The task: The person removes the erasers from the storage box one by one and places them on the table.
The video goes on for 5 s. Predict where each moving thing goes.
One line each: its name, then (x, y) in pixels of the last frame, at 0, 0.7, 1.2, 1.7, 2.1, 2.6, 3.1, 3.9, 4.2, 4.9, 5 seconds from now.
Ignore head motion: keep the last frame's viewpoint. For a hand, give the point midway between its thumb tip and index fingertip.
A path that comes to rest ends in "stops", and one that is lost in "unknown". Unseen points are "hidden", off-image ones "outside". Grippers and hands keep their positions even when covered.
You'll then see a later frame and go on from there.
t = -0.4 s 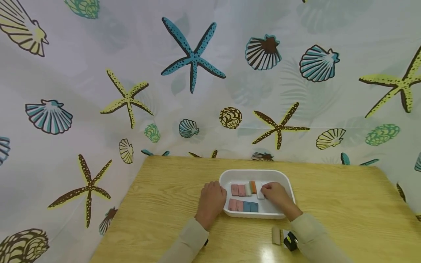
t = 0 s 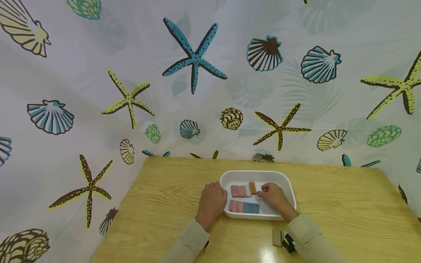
long white eraser: (260, 190) (258, 188) (258, 186) (252, 184) (249, 185) (254, 194) (262, 227) (268, 239) (264, 231) (261, 232) (261, 233)
right hand: (259, 188) (257, 189) (257, 187) (252, 182) (250, 182) (254, 190) (260, 221) (267, 234) (264, 229) (260, 229) (260, 230)

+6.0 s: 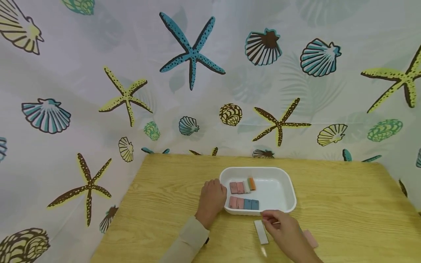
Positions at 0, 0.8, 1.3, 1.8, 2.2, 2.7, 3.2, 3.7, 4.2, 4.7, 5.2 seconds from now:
orange and green eraser: (251, 183) (251, 183) (251, 183) (251, 183) (251, 183) (248, 184) (248, 183) (248, 183) (248, 182) (244, 179) (251, 191)
right hand: (260, 213) (264, 189) (258, 182) (256, 179) (252, 180) (249, 182) (248, 182) (248, 181) (248, 179) (245, 176) (253, 186)

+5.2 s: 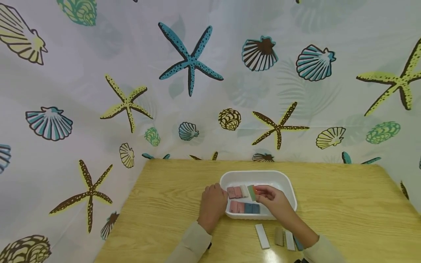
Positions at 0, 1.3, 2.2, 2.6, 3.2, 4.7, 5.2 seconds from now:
orange and green eraser: (253, 193) (320, 226) (323, 241) stops
blue eraser: (256, 209) (256, 209) (256, 209) (256, 209) (256, 209) (250, 205) (248, 203)
right hand: (254, 189) (317, 219) (319, 234) (316, 235) (284, 198) (252, 202) (250, 200)

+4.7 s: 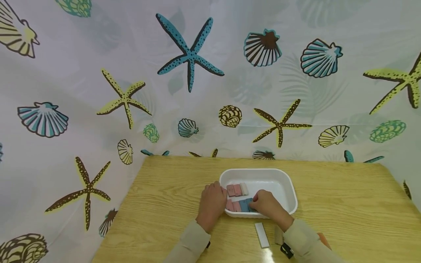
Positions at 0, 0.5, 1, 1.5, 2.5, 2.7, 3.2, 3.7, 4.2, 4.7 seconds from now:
blue eraser: (250, 204) (248, 201) (248, 201) (249, 194) (289, 204) (299, 215) (320, 238) (338, 239) stops
right hand: (252, 200) (250, 199) (249, 197) (249, 190) (289, 197) (297, 207) (317, 228) (332, 231) (330, 233) (317, 210)

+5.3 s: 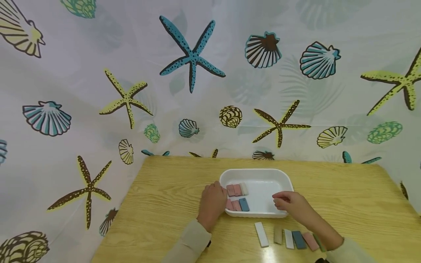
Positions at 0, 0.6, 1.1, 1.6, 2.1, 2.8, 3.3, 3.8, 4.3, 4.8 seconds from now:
blue eraser: (244, 205) (244, 205) (244, 205) (243, 205) (243, 204) (242, 202) (255, 195) (273, 192) (294, 200) (320, 212)
right hand: (272, 195) (256, 196) (250, 199) (243, 199) (243, 200) (243, 199) (254, 191) (271, 188) (291, 195) (315, 206)

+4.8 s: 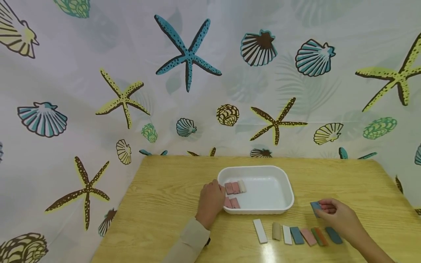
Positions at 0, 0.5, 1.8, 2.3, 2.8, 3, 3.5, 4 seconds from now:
blue eraser: (316, 208) (345, 225) (342, 234) stops
right hand: (312, 203) (339, 217) (335, 224) (316, 196) (275, 186) (263, 188) (248, 194) (241, 198)

